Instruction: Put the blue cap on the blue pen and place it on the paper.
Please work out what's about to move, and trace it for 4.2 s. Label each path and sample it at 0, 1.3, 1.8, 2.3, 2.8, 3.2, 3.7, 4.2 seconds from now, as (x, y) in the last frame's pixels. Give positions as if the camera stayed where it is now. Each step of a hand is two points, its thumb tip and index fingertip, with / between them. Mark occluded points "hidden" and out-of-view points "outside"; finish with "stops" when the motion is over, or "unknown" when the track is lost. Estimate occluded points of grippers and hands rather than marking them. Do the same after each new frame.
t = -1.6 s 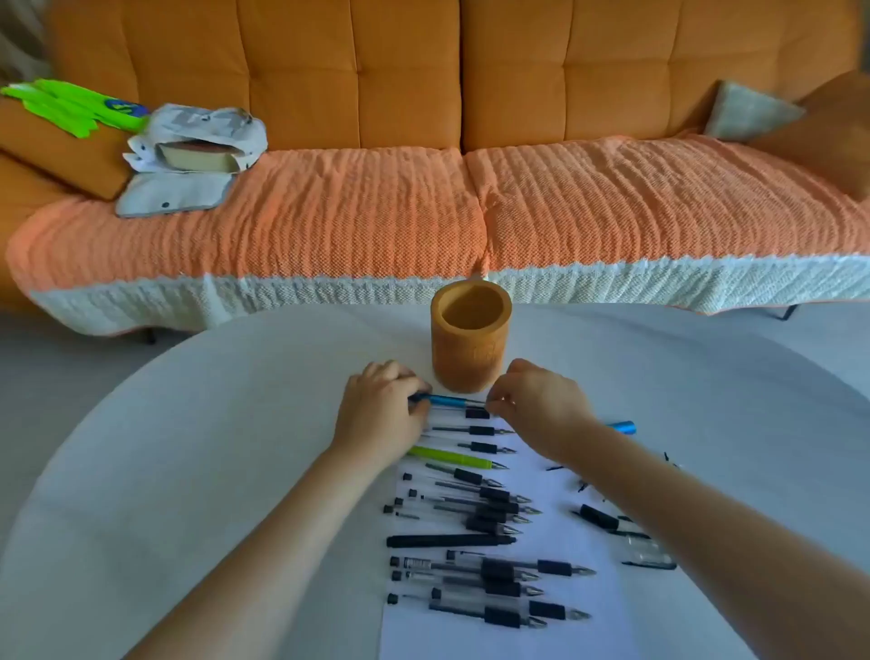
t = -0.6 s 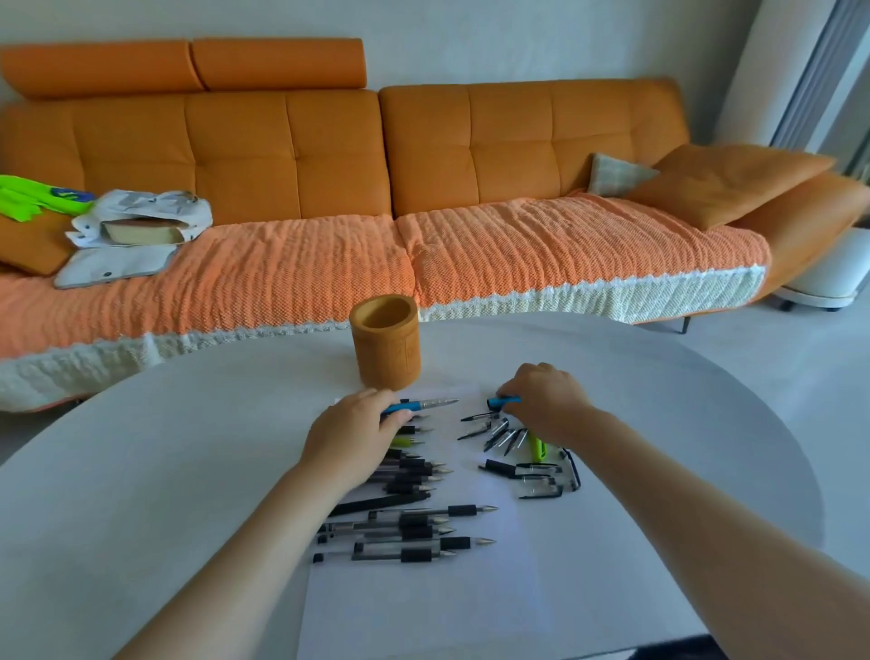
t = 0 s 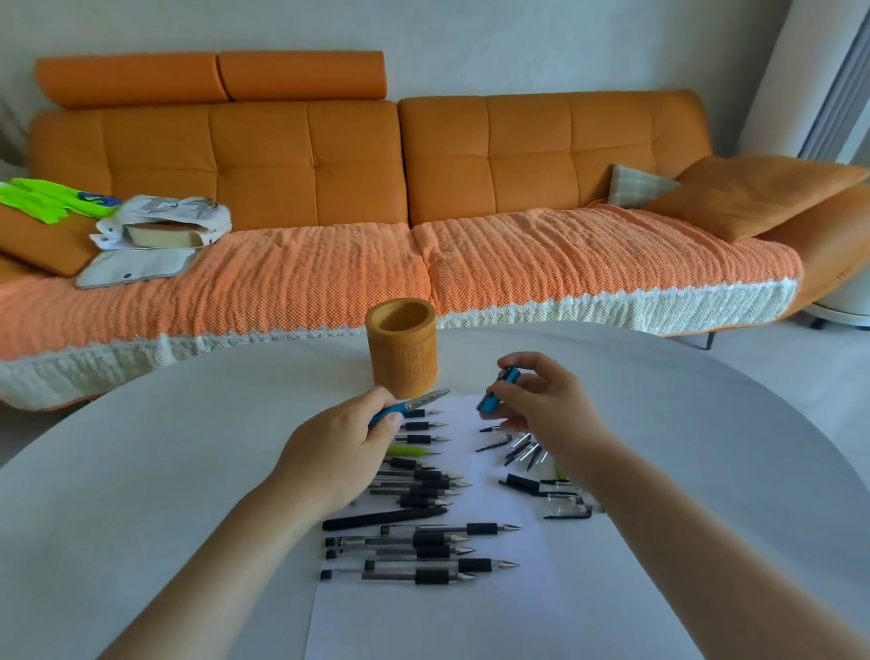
blue pen: (405, 406) (388, 423) (390, 427) (402, 440) (409, 445) (441, 387) (429, 403) (422, 407)
blue pen cap: (499, 391) (471, 423) (460, 420) (442, 435) (442, 444) (480, 384) (464, 401) (452, 405)
left hand: (396, 408)/(397, 418) (389, 423)/(390, 432) (388, 427)/(394, 422) (394, 434)/(406, 434) (404, 444)/(417, 439) (383, 396)/(383, 396) (399, 409)/(406, 399) (396, 408)/(400, 400)
right hand: (497, 384)/(497, 366) (463, 415)/(454, 392) (454, 430)/(434, 408) (430, 445)/(416, 424) (431, 445)/(415, 438) (471, 381)/(464, 373) (466, 397)/(450, 384) (492, 410)/(482, 406)

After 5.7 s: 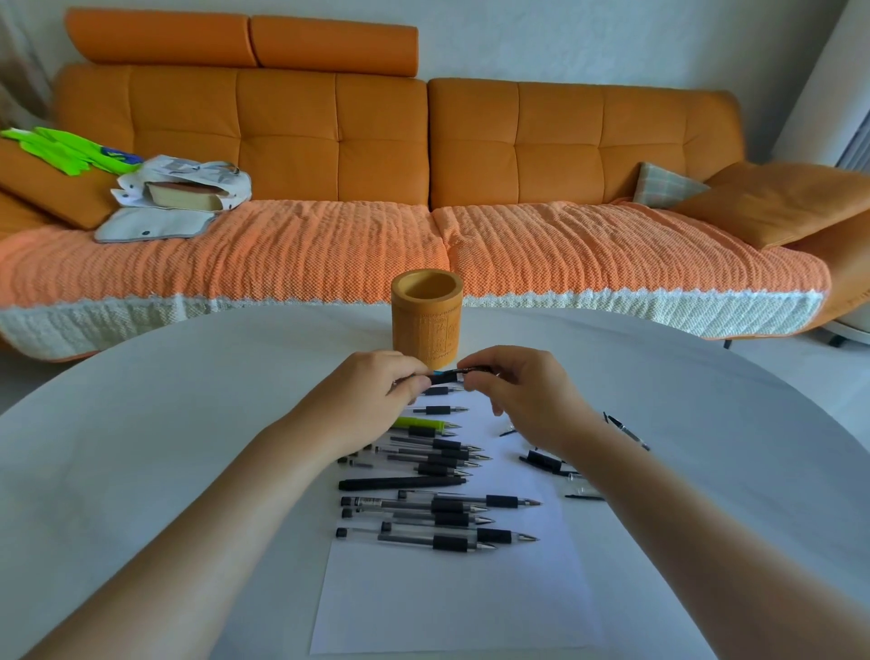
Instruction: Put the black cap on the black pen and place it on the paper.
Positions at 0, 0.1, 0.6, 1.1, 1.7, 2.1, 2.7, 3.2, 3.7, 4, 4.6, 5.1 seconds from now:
clear pen with black grip: (432, 378) (434, 384) (431, 389) (435, 385) (453, 382) (452, 384) (462, 393) stops
clear pen with black grip: (428, 392) (428, 392) (428, 392) (428, 392) (428, 392) (422, 392) (423, 392) (451, 408) (436, 397) (423, 391) (428, 401) (423, 398)
clear cap with black clip: (476, 370) (478, 378) (469, 388) (469, 384) (494, 380) (487, 387) (494, 391) stops
clear cap with black clip: hidden hidden hidden hidden hidden hidden (515, 426) (509, 434) (485, 387) (481, 381) (469, 395) (464, 397)
left hand: (427, 378)/(438, 381) (428, 382)/(438, 383) (428, 389)/(441, 381) (430, 384)/(437, 380) (421, 385)/(426, 383) (424, 392)/(421, 390) (414, 389)/(431, 380) (450, 399)/(457, 400) (437, 388)/(435, 408) (426, 385)/(431, 399) (422, 396)/(433, 401) (425, 401)/(432, 397)
right hand: (469, 373)/(461, 370) (470, 380)/(458, 379) (465, 385)/(458, 401) (459, 374)/(458, 399) (489, 371)/(480, 372) (484, 381)/(478, 379) (500, 370)/(484, 366) (509, 424)/(505, 418) (487, 390)/(477, 381) (484, 380)/(474, 375) (465, 398)/(457, 387) (462, 397)/(453, 389)

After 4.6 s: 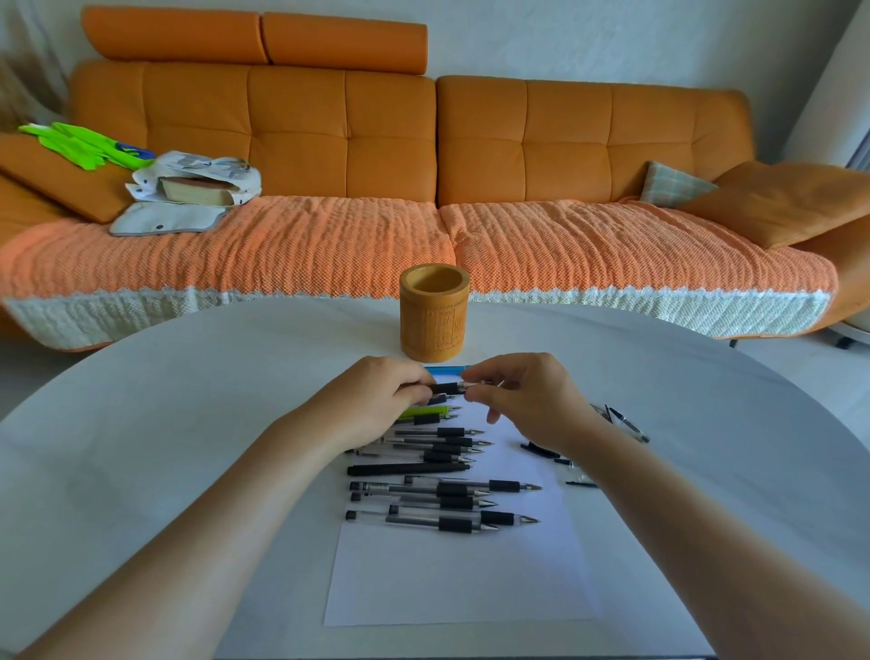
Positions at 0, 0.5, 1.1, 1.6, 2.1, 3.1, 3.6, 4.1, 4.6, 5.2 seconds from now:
clear pen with black grip: (435, 389) (430, 387) (439, 384) (443, 381) (459, 386) stops
clear pen with black grip: (430, 401) (430, 401) (430, 401) (430, 401) (430, 401) (473, 401) (471, 409) (453, 398) (449, 404) (448, 414)
clear cap with black clip: hidden hidden hidden hidden hidden hidden (541, 417) (504, 381) (489, 393) (486, 410)
left hand: (429, 385)/(439, 390) (432, 390)/(438, 387) (429, 380)/(448, 372) (418, 390)/(422, 386) (414, 395)/(422, 396) (460, 397)/(471, 396) (466, 405)/(471, 402) (450, 397)/(457, 385) (448, 399)/(454, 399) (446, 414)/(454, 415)
right hand: (470, 387)/(462, 377) (468, 387)/(459, 379) (463, 384)/(459, 381) (470, 376)/(466, 372) (476, 371)/(467, 368) (533, 427)/(529, 421) (538, 419)/(519, 407) (515, 377)/(498, 383) (484, 396)/(463, 389) (483, 408)/(472, 410)

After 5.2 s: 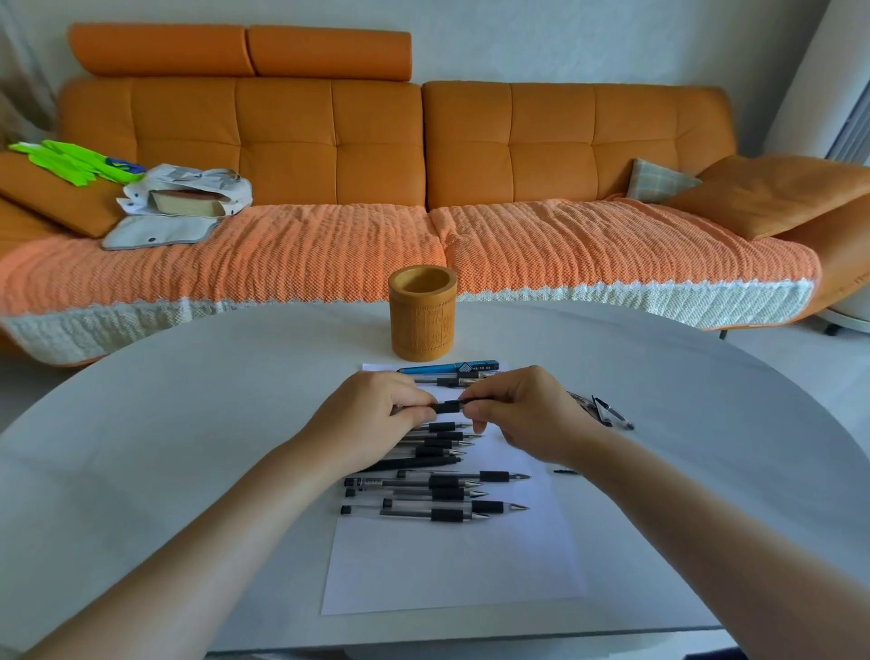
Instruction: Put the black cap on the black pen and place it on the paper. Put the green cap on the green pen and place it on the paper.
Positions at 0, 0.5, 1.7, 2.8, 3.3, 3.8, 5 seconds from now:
clear pen with black grip: (436, 408) (442, 384) (451, 392) stops
green pen: hidden hidden (428, 398) (464, 389) (434, 390) (424, 388) (439, 372)
green pen cap: hidden hidden (575, 417) (524, 412) (505, 399) (471, 386) (475, 370)
clear cap with black clip: (473, 403) (479, 383) (478, 390) stops
left hand: (434, 408)/(443, 410) (431, 387)/(442, 377) (431, 403)/(426, 390) (462, 390)/(474, 385) (439, 387)/(445, 385) (430, 385)/(434, 377) (429, 373)/(447, 363)
right hand: (470, 401)/(460, 404) (473, 379)/(466, 388) (554, 363)/(539, 365) (529, 403)/(537, 409) (517, 389)/(513, 393) (491, 374)/(481, 377) (469, 367)/(461, 372)

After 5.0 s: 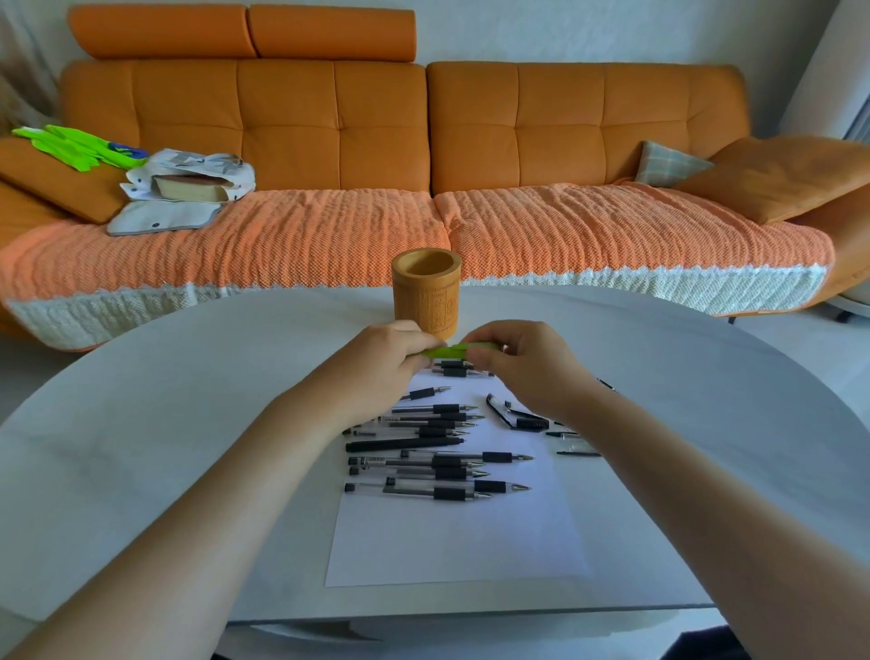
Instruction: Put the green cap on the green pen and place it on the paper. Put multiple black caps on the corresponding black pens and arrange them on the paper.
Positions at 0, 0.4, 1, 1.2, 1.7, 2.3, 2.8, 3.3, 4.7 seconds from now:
green pen: (442, 352) (449, 372) (451, 383) stops
green pen cap: (477, 350) (484, 365) (482, 384) stops
clear pen with black grip: (413, 395) (413, 395) (414, 391) (423, 373) (442, 375) (428, 364) (429, 367) (438, 378) (435, 390)
clear cap with black clip: (498, 410) (498, 410) (498, 410) (498, 410) (490, 406) (479, 351) (470, 355) (475, 373) (471, 390)
left hand: (431, 354)/(450, 344) (421, 378)/(427, 349) (415, 386)/(419, 380) (421, 368)/(426, 365) (439, 372)/(449, 366) (427, 362)/(439, 355) (432, 363)/(444, 359) (432, 372)/(442, 377) (413, 404)/(421, 399)
right hand: (472, 348)/(464, 353) (470, 363)/(469, 361) (484, 368)/(479, 358) (511, 361)/(504, 363) (482, 397)/(485, 403) (497, 340)/(496, 338) (477, 356)/(483, 354) (471, 372)/(461, 369) (468, 382)/(467, 384)

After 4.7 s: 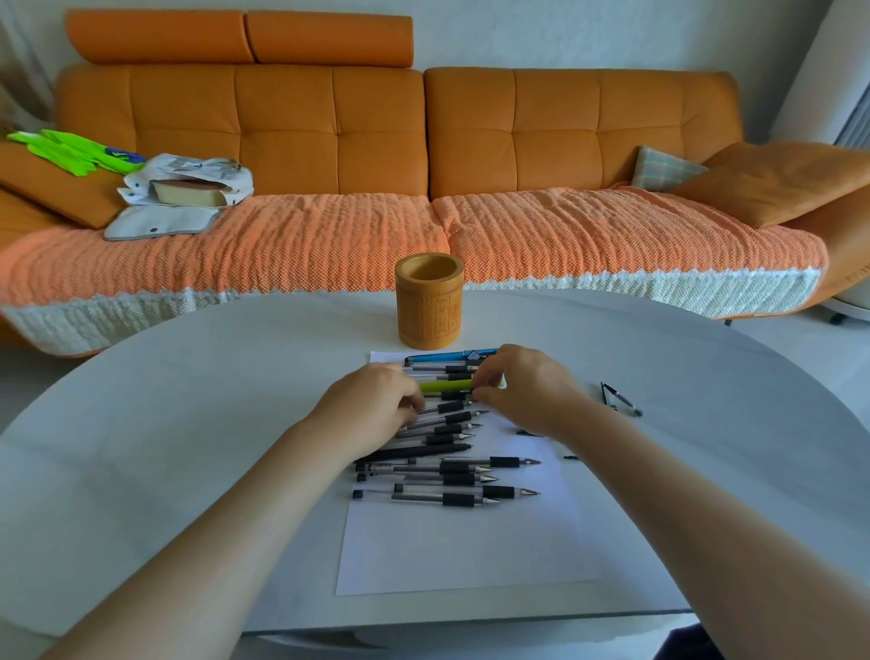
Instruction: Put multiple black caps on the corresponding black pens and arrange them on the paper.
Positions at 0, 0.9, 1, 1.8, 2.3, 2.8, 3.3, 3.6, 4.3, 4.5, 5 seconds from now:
clear pen with black grip: (438, 410) (435, 395) (434, 390) (443, 375) (443, 372) (447, 386) (437, 377) (445, 403) (449, 404) (449, 404) hidden
clear pen with black grip: (444, 419) (444, 419) (444, 419) (444, 419) (444, 419) (444, 419) (444, 419) (444, 419) (444, 419) (447, 416) (466, 395)
clear cap with black clip: hidden (525, 412) (525, 410) (489, 358) (485, 355) (483, 377) (475, 371) (481, 396) (472, 404) (472, 404) hidden
left hand: (419, 409)/(427, 404) (451, 389)/(453, 393) (450, 389)/(449, 390) (440, 365)/(446, 378) (438, 361)/(442, 382) (442, 379)/(442, 403) (434, 380)/(444, 376) (433, 412)/(443, 401) (437, 410)/(443, 407) (439, 413)/(446, 405) (465, 395)/(466, 392)
right hand: (474, 387)/(473, 388) (517, 409)/(510, 408) (516, 407)/(511, 406) (495, 362)/(498, 356) (496, 358)/(494, 355) (485, 377)/(474, 373) (468, 370)/(467, 380) (473, 395)/(469, 390) (480, 404)/(474, 403) (480, 403)/(475, 405) (545, 381)/(539, 384)

